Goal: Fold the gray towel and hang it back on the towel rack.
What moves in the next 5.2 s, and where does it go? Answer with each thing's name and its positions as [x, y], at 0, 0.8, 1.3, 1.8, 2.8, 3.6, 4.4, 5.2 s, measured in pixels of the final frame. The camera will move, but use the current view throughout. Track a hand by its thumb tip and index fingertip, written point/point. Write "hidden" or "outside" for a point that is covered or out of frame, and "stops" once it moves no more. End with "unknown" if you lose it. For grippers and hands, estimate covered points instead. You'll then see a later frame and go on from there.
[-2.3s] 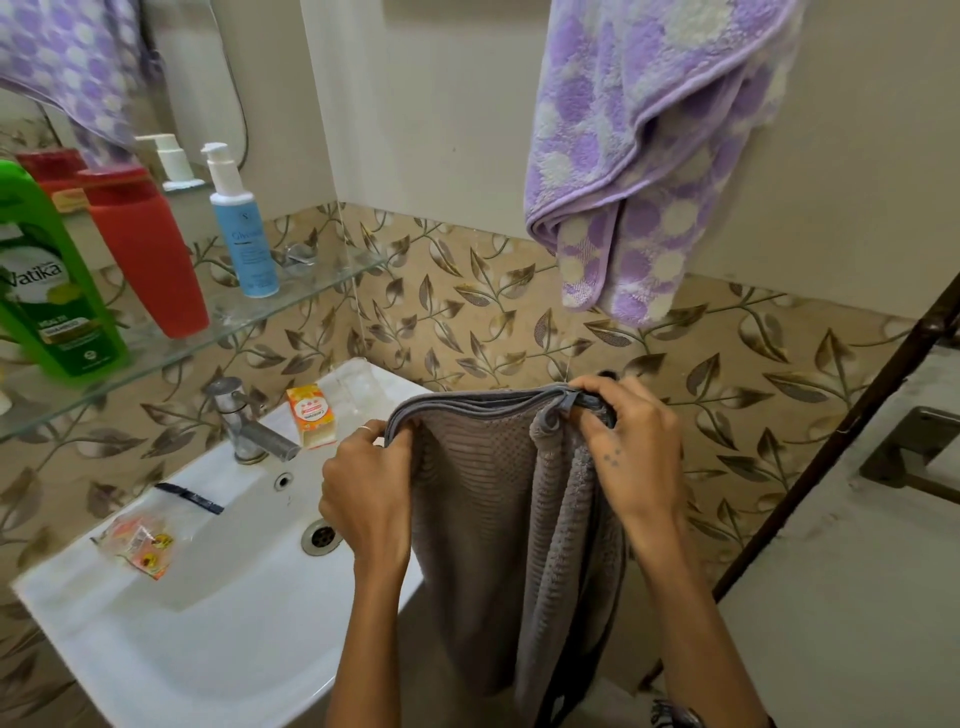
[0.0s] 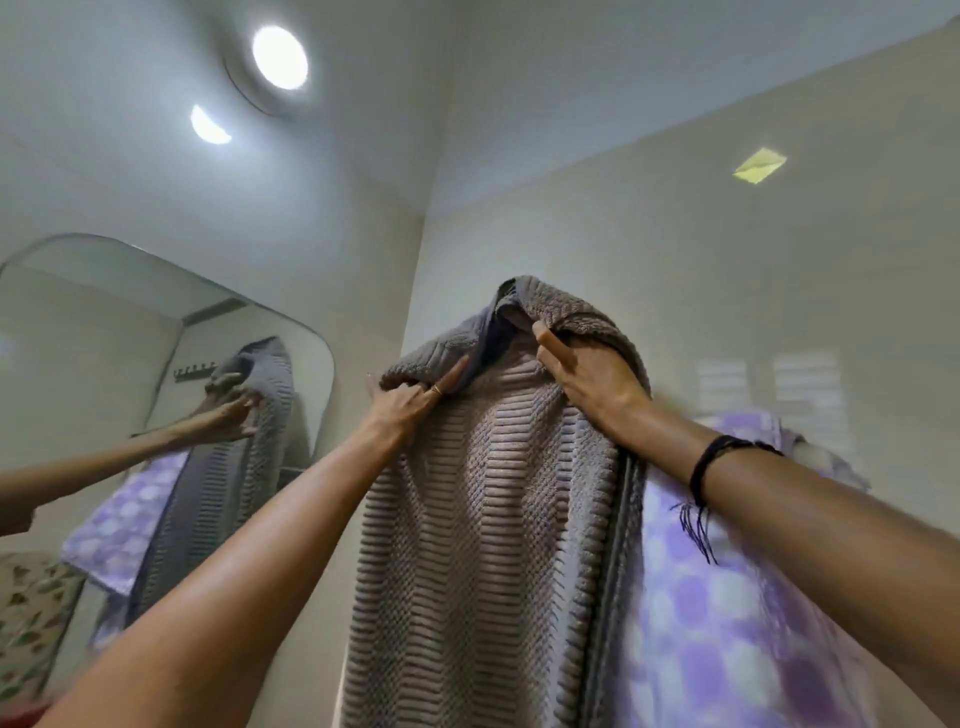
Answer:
gray ribbed towel: [495, 518] [516, 608] [541, 616] [498, 652] [495, 652] [505, 633] [504, 652] [521, 657]
left hand: [425, 406]/[459, 354] [494, 457]/[475, 476] [498, 472]/[477, 494] [489, 460]/[496, 470] [405, 496]/[417, 498] [476, 432]/[479, 465] [440, 446]/[413, 434] [461, 451]/[445, 478]
right hand: [556, 360]/[527, 331] [496, 467]/[533, 506] [529, 468]/[555, 471] [503, 499]/[524, 467] [552, 537]/[588, 500] [552, 446]/[585, 440] [557, 462]/[579, 446] [575, 473]/[595, 493]

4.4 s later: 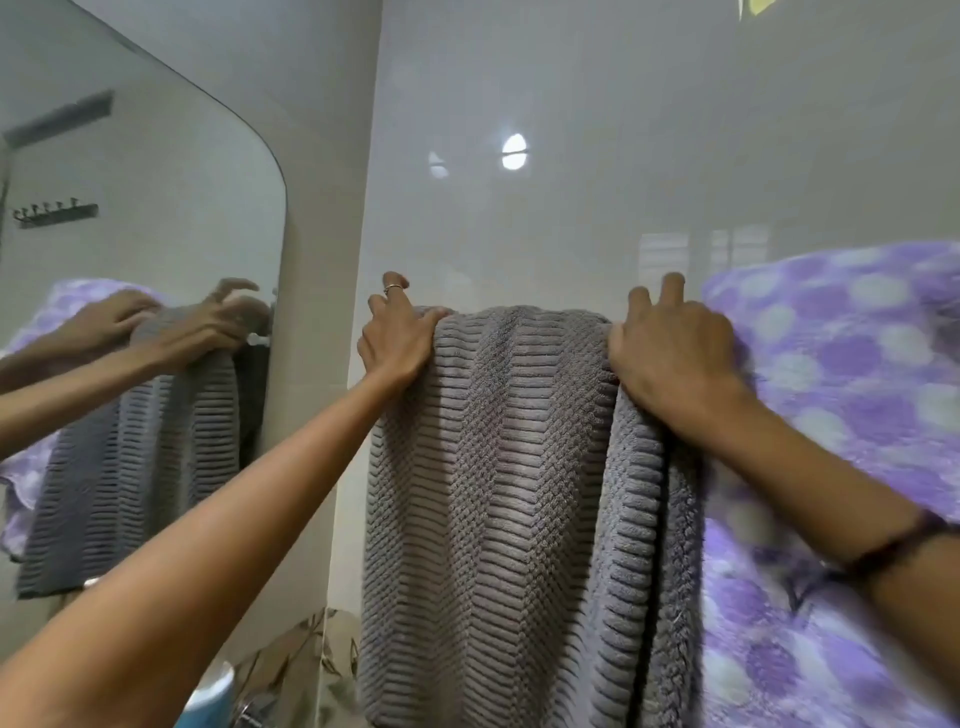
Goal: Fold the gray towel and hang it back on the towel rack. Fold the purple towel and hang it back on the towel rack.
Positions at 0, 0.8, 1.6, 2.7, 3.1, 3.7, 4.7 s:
gray ribbed towel: [533, 518] [545, 520] [554, 518] [526, 540] [537, 515] stops
purple polka-dot towel: [840, 450] [840, 450] [840, 450] [840, 450] outside outside outside
left hand: [447, 300]/[406, 286] [472, 307]/[451, 340] [460, 315]/[457, 338] [636, 368]/[642, 353] [779, 363]/[786, 330] [920, 361]/[902, 338] outside/[854, 420]
right hand: [623, 314]/[644, 295] [632, 329]/[650, 351] [582, 320]/[643, 357] [670, 364]/[667, 358] [814, 366]/[791, 323] [877, 386]/[949, 327] [938, 417]/outside

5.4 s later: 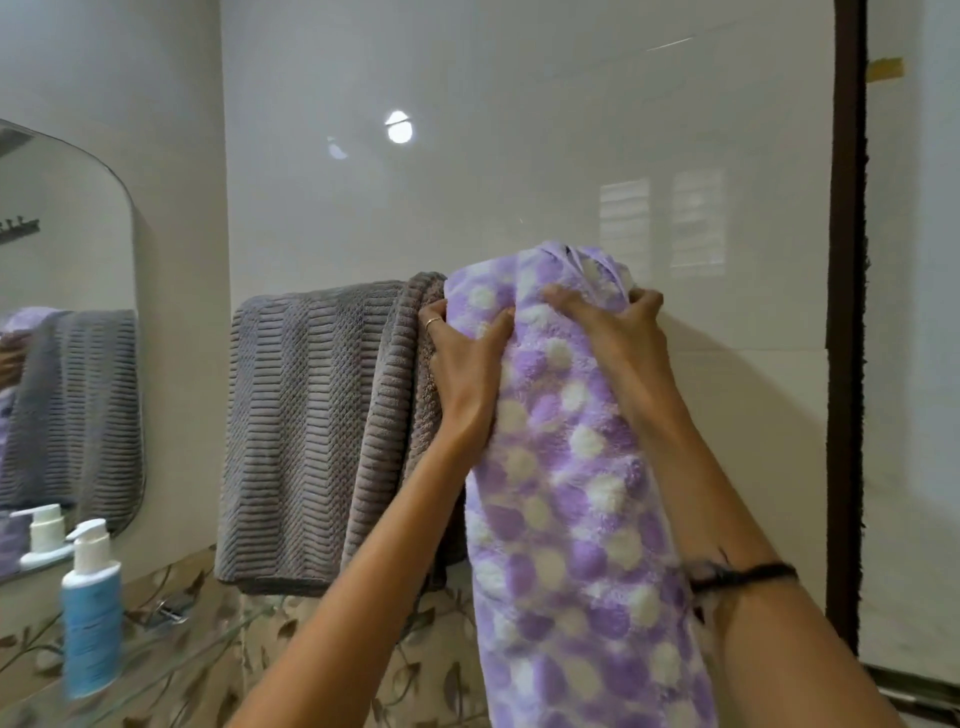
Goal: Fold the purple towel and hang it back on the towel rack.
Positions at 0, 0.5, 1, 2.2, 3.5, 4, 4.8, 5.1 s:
purple polka-dot towel: [570, 488] [514, 436] [544, 564] outside outside outside outside outside
left hand: [512, 310]/[462, 303] [458, 291]/[453, 299] [459, 400]/[478, 411] [539, 702]/[540, 690] outside outside unknown
right hand: [541, 286]/[612, 291] [520, 437]/[568, 410] [596, 522]/[611, 528] outside outside outside outside outside

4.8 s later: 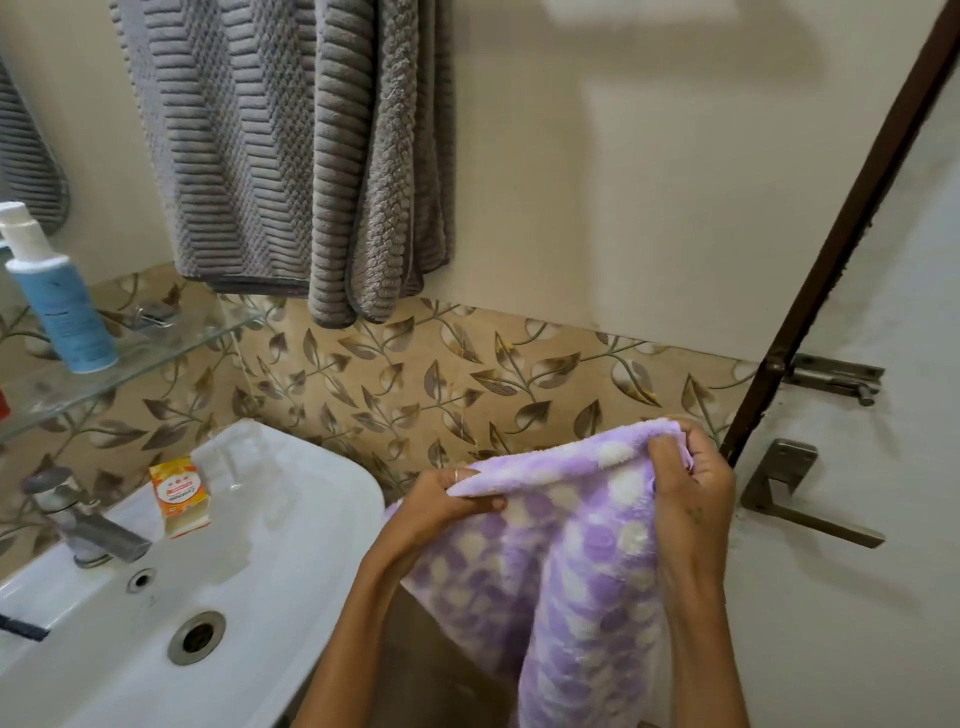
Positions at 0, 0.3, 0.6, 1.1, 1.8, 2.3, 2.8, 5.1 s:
purple polka-dot towel: [562, 563] [536, 570] [501, 568] [544, 558] [514, 546] [485, 473] [474, 339] [415, 135]
right hand: [654, 432]/[639, 442] [590, 450]/[624, 410] [551, 471]/[555, 449] [562, 455]/[573, 441] [666, 443]/[660, 412] [642, 346]/[643, 346] [652, 215]/[658, 186] outside

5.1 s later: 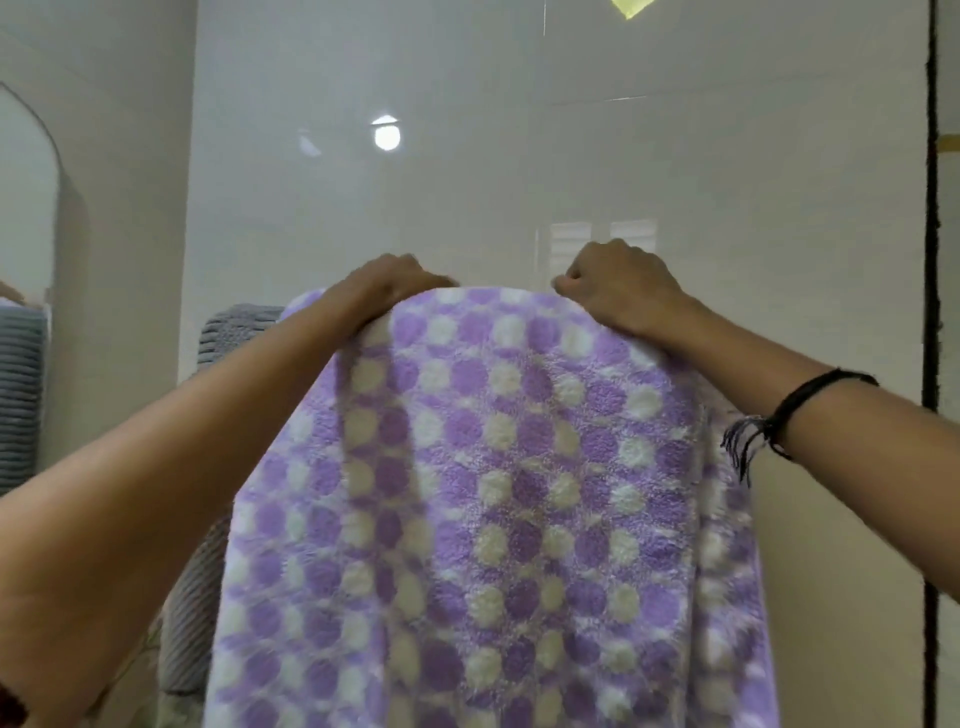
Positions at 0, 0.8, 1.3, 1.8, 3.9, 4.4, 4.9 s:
purple polka-dot towel: [487, 510] [495, 563] [501, 553] [503, 561] [467, 504] [472, 491] [463, 508]
left hand: [448, 279]/[426, 295] [471, 371]/[466, 324] [511, 376]/[525, 334] [322, 361]/[294, 368] [376, 258]/[373, 280] [400, 267]/[366, 307] [366, 301]/[363, 308]
right hand: [564, 274]/[591, 295] [644, 437]/[643, 443] [701, 391]/[706, 442] [684, 393]/[703, 390] [645, 265]/[670, 258] [407, 274]/[442, 323] [463, 289]/[473, 301]

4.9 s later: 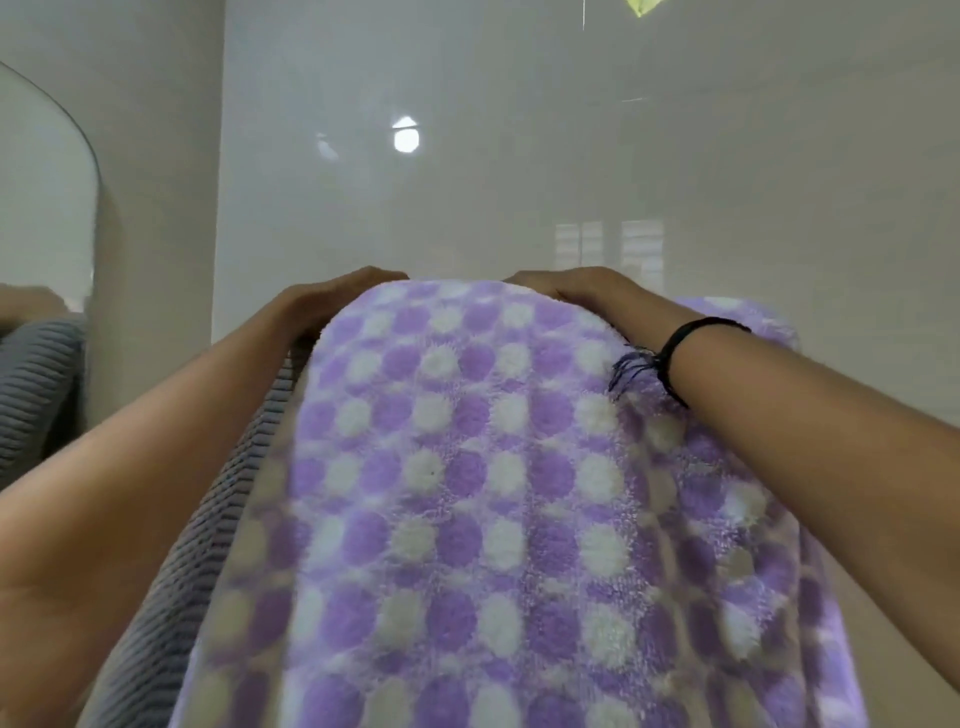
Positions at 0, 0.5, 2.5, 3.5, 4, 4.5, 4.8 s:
purple polka-dot towel: [510, 518] [513, 536] [525, 544] [511, 497] [503, 504] [515, 510] [528, 501]
left hand: [406, 306]/[404, 313] [372, 274]/[362, 274] [351, 365]/[351, 377] [365, 289]/[384, 288] [486, 273]/[480, 273] unknown
right hand: [507, 293]/[513, 305] [617, 306]/[612, 303] [693, 584]/[673, 553] [708, 294]/[700, 300] [531, 265]/[541, 284] [507, 301]/[510, 305] [514, 288]/[514, 268]

